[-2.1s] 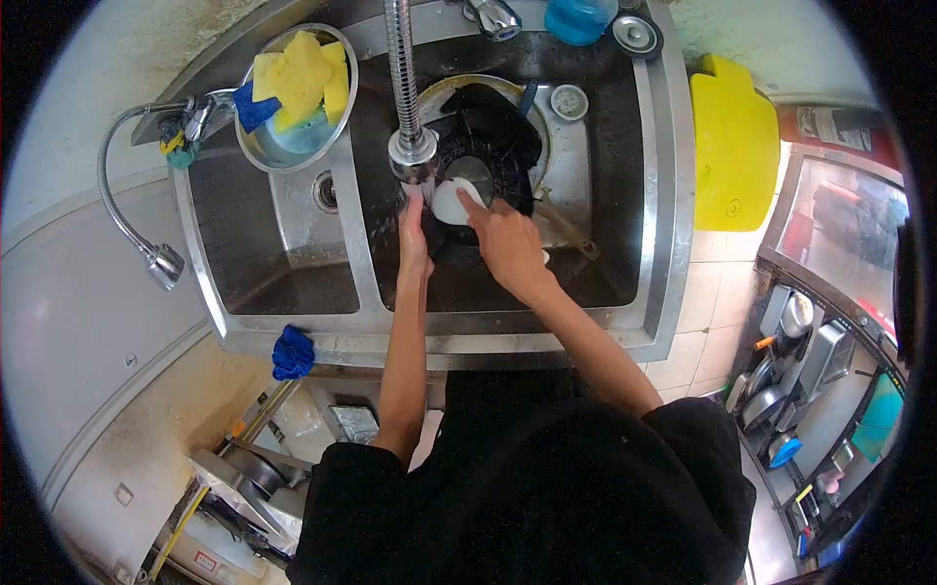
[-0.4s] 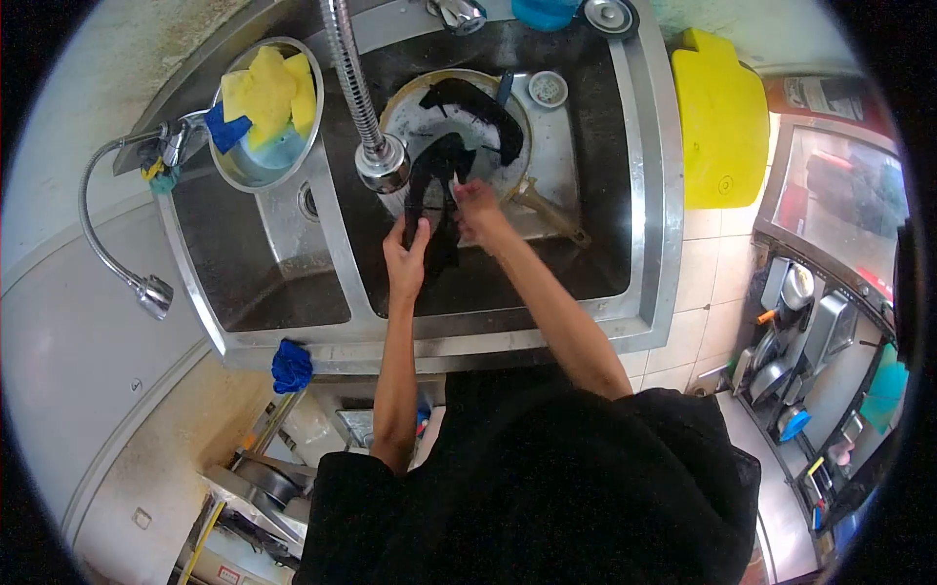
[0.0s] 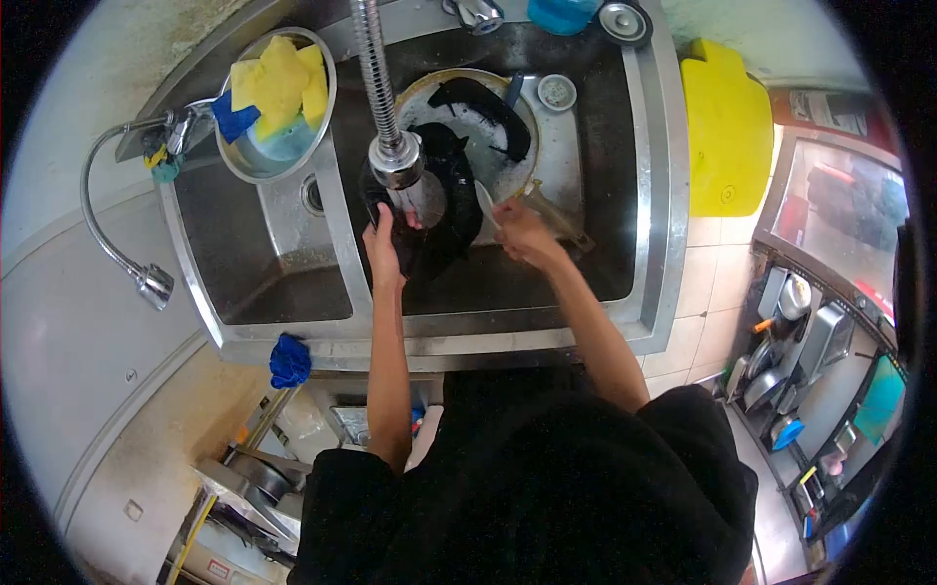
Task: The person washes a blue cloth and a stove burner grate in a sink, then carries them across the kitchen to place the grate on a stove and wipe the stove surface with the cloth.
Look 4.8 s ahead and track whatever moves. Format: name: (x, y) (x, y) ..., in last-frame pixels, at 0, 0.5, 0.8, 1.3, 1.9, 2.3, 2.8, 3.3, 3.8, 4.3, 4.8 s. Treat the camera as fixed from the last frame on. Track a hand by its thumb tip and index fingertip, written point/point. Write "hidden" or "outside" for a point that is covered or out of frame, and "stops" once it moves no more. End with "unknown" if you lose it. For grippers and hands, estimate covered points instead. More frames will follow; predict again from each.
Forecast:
black stove burner grate: (422, 202) (420, 217) (394, 239) (413, 228) (403, 252) (405, 222) (329, 268) (325, 279) (282, 314) (283, 318) (296, 311)
black stove burner grate: (488, 113) (488, 113) (488, 113) (488, 113) (488, 113) (488, 113) (488, 113) (497, 137) (403, 173) (377, 160) (443, 250)
white scrub brush: (488, 205) (496, 195) (427, 218) (463, 188) (398, 89) (351, 27) stops
left hand: (382, 204)/(401, 206) (354, 225)/(396, 219) (335, 248)/(377, 241) (352, 226)/(392, 224) (322, 264)/(366, 251) (389, 217)/(396, 215) (298, 287)/(318, 279) (276, 308)/(306, 293) (235, 362)/(261, 334) (234, 363)/(259, 336) (246, 343)/(275, 323)
right hand: (492, 209)/(493, 213) (511, 190)/(506, 202) (434, 220)/(440, 214) (441, 192)/(461, 166) (345, 7)/outside (457, 71)/(463, 75) (456, 187)/(460, 165) (456, 211)/(475, 182) (404, 223)/(417, 168) (376, 237)/(375, 201) (465, 248)/(454, 221)

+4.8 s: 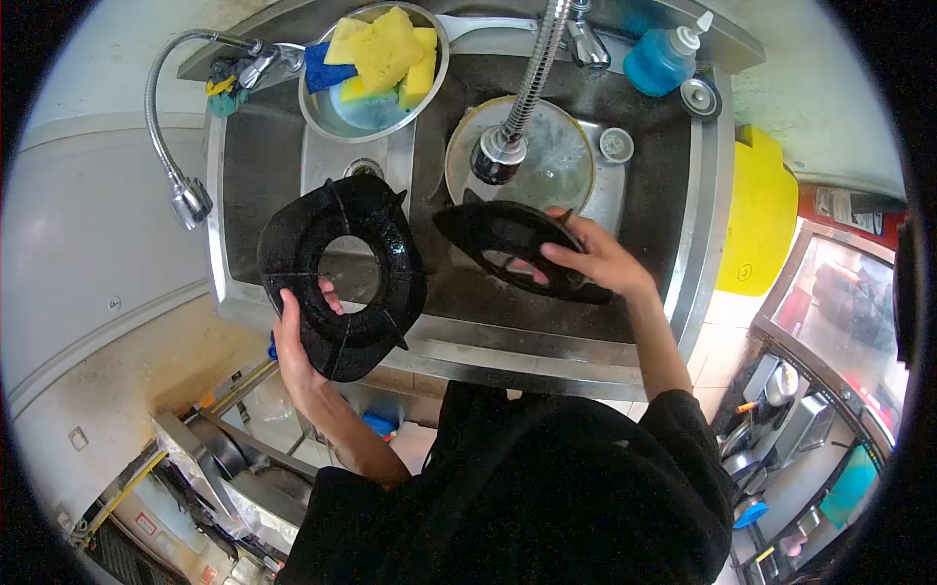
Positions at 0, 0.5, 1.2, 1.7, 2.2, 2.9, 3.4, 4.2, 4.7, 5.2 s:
black stove burner grate: (344, 275) (352, 278) (389, 274) (464, 229) (455, 254) (335, 327) (207, 387) hidden hidden outside
black stove burner grate: (520, 252) (532, 202) (576, 218) (788, 349) (735, 310) (449, 355) (298, 452) outside outside outside
blue cloth: (272, 347) (272, 347) (272, 347) (272, 347) (272, 347) (272, 347) (272, 347) (275, 426) (496, 555) outside
left hand: (280, 291)/(316, 281) (285, 290)/(321, 282) (346, 273)/(366, 272) (448, 256)/(467, 241) (425, 245)/(478, 231) (281, 342)/(356, 297) (213, 446)/(253, 406) outside outside outside
right hand: (542, 255)/(532, 229) (461, 257)/(452, 224) (483, 201)/(503, 180) (482, 274)/(510, 241) (512, 261)/(524, 230) (576, 38)/(596, 60) (592, 83)/(556, 99) (312, 356)/(290, 357) (489, 492)/(475, 483) (599, 575)/(591, 573)

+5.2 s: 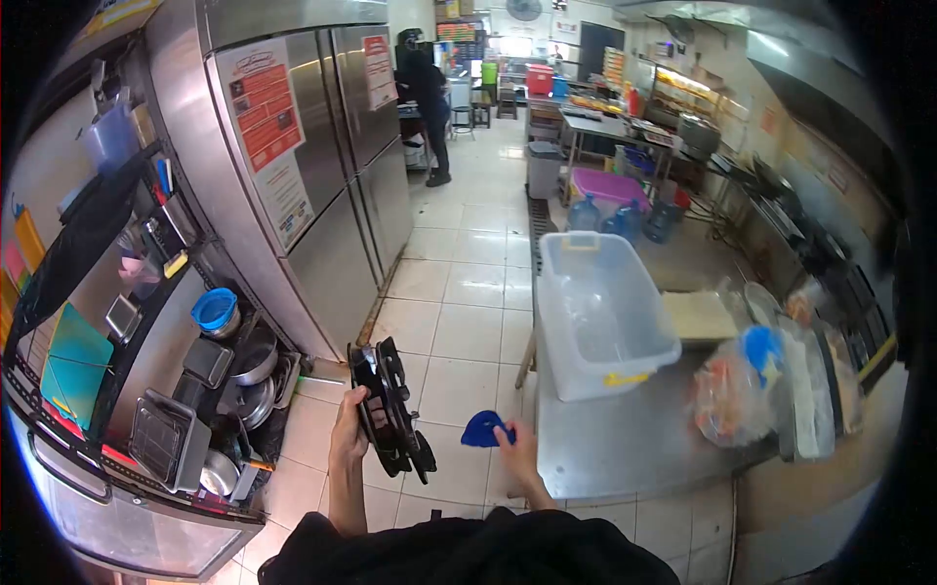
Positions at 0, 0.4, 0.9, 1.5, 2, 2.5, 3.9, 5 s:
black stove burner grate: (367, 409) (366, 302) (368, 212) (415, 144) (435, 119) (467, 105) (563, 85) (654, 113)
black stove burner grate: (401, 409) (387, 281) (385, 194) (425, 134) (443, 111) (473, 100) (566, 86) (668, 111)
blue cloth: (485, 430) (487, 347) (470, 187) (480, 146) (484, 127) (518, 129) (562, 96) (662, 115)
left hand: (357, 387)/(372, 393) (353, 278)/(363, 287) (360, 201)/(366, 206) (412, 136)/(415, 141) (433, 114)/(434, 119) (467, 101)/(469, 105) (564, 83)/(564, 86) (656, 114)/(654, 116)
right hand: (493, 432)/(503, 431) (496, 318)/(496, 328) (484, 189)/(490, 198) (507, 216)/(513, 221) (488, 128)/(490, 129) (515, 123)/(517, 126) (563, 92)/(563, 94) (664, 112)/(664, 113)

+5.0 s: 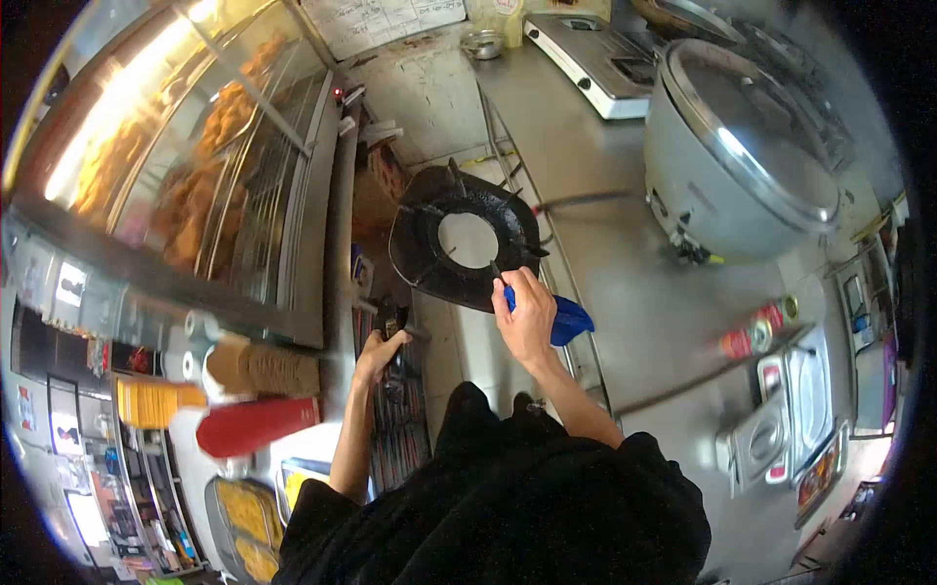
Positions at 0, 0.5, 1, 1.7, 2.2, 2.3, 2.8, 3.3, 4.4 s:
black stove burner grate: (388, 339) (405, 123) (489, 13) (571, 15) (575, 15) (573, 12) (579, 17) stops
black stove burner grate: (467, 240) (541, 58) (639, 62) stops
blue cloth: (562, 317) (522, 94) (637, 102) (619, 57) (579, 37) stops
left hand: (410, 333)/(397, 338) (384, 108)/(397, 128) outside/(461, 11) (552, 4)/(550, 10) (561, 14)/(552, 16) (571, 18)/(563, 19) (577, 26)/(572, 30) stops
right hand: (499, 284)/(506, 283) (545, 70)/(550, 72) (635, 68)/(638, 70) (643, 45)/(649, 53) (615, 18)/(624, 31) (611, 19)/(619, 32) (605, 16)/(609, 29) (602, 16)/(603, 27) (606, 21)/(608, 34)

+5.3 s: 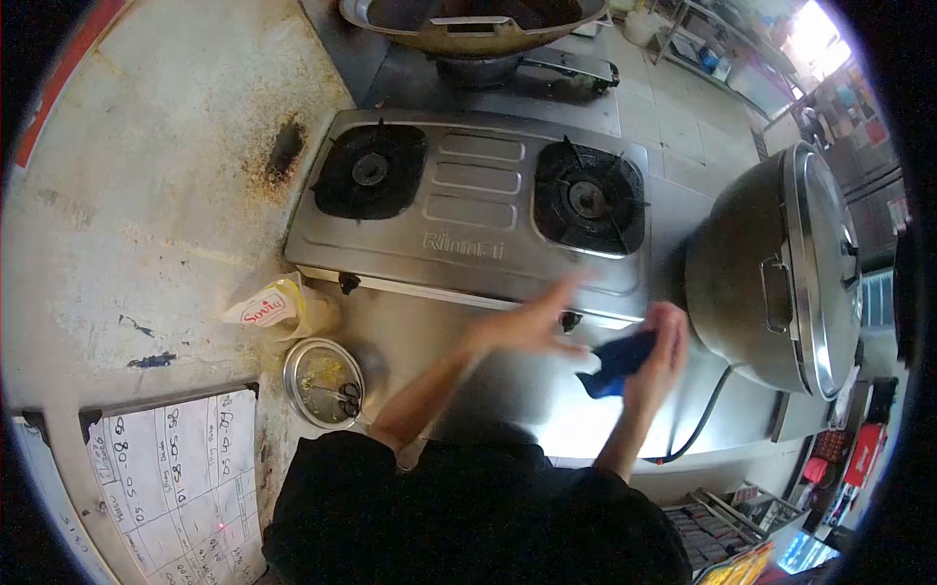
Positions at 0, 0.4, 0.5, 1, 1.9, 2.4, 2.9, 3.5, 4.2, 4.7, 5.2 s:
blue cloth: (618, 363) (508, 366) (501, 371) (510, 368) (498, 362) (507, 366) (518, 288) (503, 138) (456, 121) (331, 237) (607, 274)
left hand: (581, 346)/(593, 278) (521, 370)/(510, 373) (511, 372)/(500, 377) (516, 383)/(503, 387) (504, 376)/(488, 380) (514, 381)/(491, 385) (468, 279)/(468, 263) (385, 293)/(408, 288) (344, 298)/(365, 290) (336, 319)/(356, 308) (407, 320)/(429, 313)
right hand: (673, 316)/(655, 307) (618, 226)/(625, 228) (621, 233)/(623, 233) (640, 214)/(640, 210) (628, 216)/(625, 216) (632, 222)/(629, 223) (520, 316)/(521, 292) (512, 138)/(522, 114) (451, 111)/(458, 112) (317, 259)/(302, 247) (600, 300)/(609, 282)

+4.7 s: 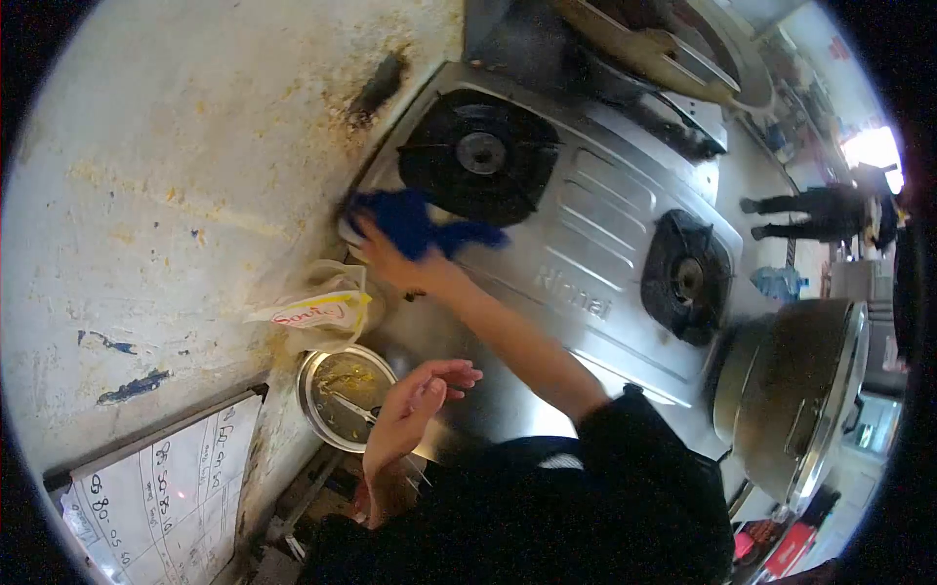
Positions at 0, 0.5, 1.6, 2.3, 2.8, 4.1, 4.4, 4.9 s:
blue cloth: (411, 224) (686, 362) (694, 380) (627, 428) (468, 324) (648, 419) (651, 464) (672, 421)
left hand: (446, 381)/(469, 365) (557, 418)/(572, 404) (561, 390)/(564, 380) (528, 522)/(537, 505) (343, 527)/(359, 511) (350, 490)/(328, 465) (436, 474)/(427, 447) (497, 480)/(499, 462)
right hand: (382, 246)/(368, 226) (672, 384)/(684, 370) (708, 369)/(720, 355) (636, 435)/(647, 424) (429, 346)/(422, 324) (625, 416)/(646, 408) (649, 447)/(658, 440) (684, 433)/(684, 432)

